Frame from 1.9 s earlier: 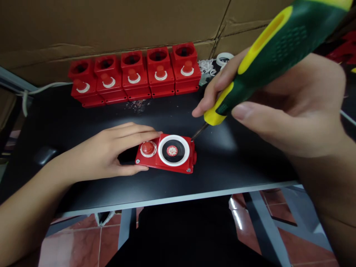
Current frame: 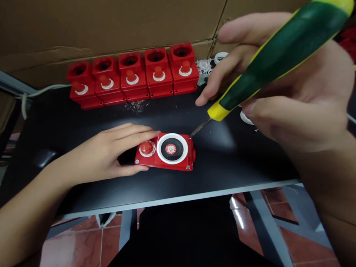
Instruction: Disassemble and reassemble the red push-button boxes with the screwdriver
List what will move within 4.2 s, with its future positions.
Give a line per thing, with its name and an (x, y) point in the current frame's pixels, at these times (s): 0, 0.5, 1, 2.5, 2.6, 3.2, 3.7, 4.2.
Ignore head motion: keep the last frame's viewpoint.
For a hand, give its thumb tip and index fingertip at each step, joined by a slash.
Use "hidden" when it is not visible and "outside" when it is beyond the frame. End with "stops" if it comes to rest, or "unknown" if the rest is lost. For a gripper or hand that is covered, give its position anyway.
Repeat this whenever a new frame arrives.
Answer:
green and yellow screwdriver: (270, 61) (272, 67) (260, 54) (268, 71) (268, 68) (239, 55) (260, 65) (261, 62)
right hand: (232, 99)/(219, 55) (213, 123)/(235, 63) unknown

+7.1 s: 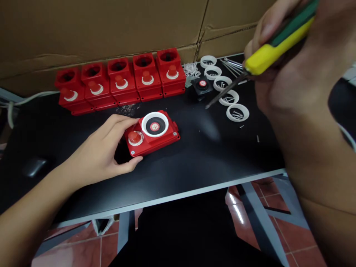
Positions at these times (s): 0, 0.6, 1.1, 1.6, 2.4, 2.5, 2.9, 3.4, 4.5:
green and yellow screwdriver: (281, 43) (250, 71) (241, 77) (234, 77) (233, 93) (231, 94) (221, 98) (232, 99) (232, 97)
red push-button box with white ring and black dial: (151, 133) (156, 134) (156, 135) (158, 139) (159, 139) (159, 140) stops
left hand: (138, 155)/(139, 121) (141, 156)/(145, 129) (142, 160)/(148, 131) (143, 163)/(150, 134) stops
right hand: outside/(193, 56) (210, 94)/(206, 110) (196, 104)/(201, 121) (182, 147)/(196, 120) (180, 145)/(213, 131) unknown

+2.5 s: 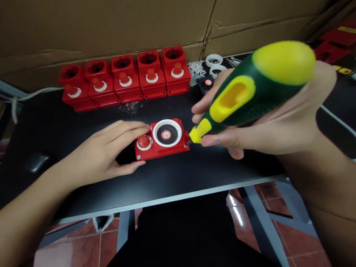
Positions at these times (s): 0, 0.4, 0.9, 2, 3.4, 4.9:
green and yellow screwdriver: (242, 93) (231, 97) (244, 98) (243, 96) (237, 103) (253, 100)

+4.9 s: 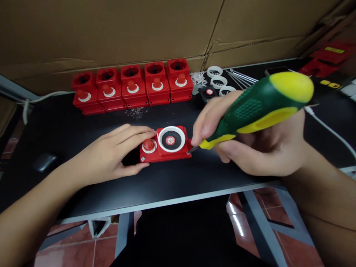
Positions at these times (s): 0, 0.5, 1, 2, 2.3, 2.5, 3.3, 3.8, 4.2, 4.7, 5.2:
green and yellow screwdriver: (250, 111) (230, 107) (250, 107) (248, 103) (237, 101) (249, 103) (243, 96) (211, 91) (237, 88) (250, 93) (226, 90)
right hand: (202, 149)/(208, 151) (191, 161)/(202, 131) (188, 157)/(200, 140) (189, 159)/(201, 137) (196, 164)/(205, 113) (200, 143)/(196, 122) (203, 154)/(204, 132) (190, 161)/(203, 115) (196, 158)/(201, 128) (195, 158)/(197, 120) (193, 156)/(206, 110)

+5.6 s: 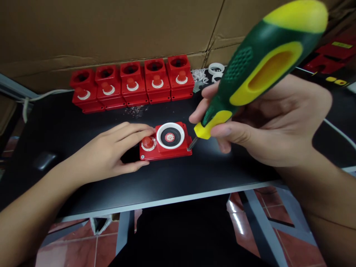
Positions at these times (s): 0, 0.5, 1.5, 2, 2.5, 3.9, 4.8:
green and yellow screwdriver: (245, 78) (233, 82) (244, 85) (240, 84) (255, 97) (235, 85) (211, 148)
left hand: (148, 161)/(157, 136) (148, 161)/(158, 137) (147, 161)/(158, 136) (148, 161)/(157, 137) (148, 160)/(157, 136) (149, 162)/(157, 136) (152, 162)/(151, 144)
right hand: (197, 138)/(206, 101) (194, 138)/(199, 102) (197, 142)/(205, 106) (196, 141)/(203, 104) (186, 160)/(187, 140) (187, 148)/(198, 137) (204, 149)/(194, 147)

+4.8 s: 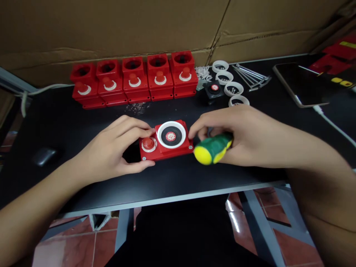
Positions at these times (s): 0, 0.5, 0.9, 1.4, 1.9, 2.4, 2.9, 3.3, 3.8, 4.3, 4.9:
green and yellow screwdriver: (214, 147) (201, 152) (198, 151) (193, 155) (194, 147) (194, 151) (211, 133) (250, 92) (244, 94) (236, 84) (230, 84)
left hand: (153, 160)/(153, 142) (153, 160)/(149, 141) (151, 158)/(149, 142) (154, 156)/(154, 130) (154, 158)/(152, 138) (153, 154)/(155, 126) (155, 155)/(158, 125) stops
right hand: (207, 148)/(197, 146) (206, 145)/(188, 152) (194, 152)/(190, 151) (187, 154)/(188, 148) (190, 153)/(187, 148) (189, 150)/(191, 144) unknown

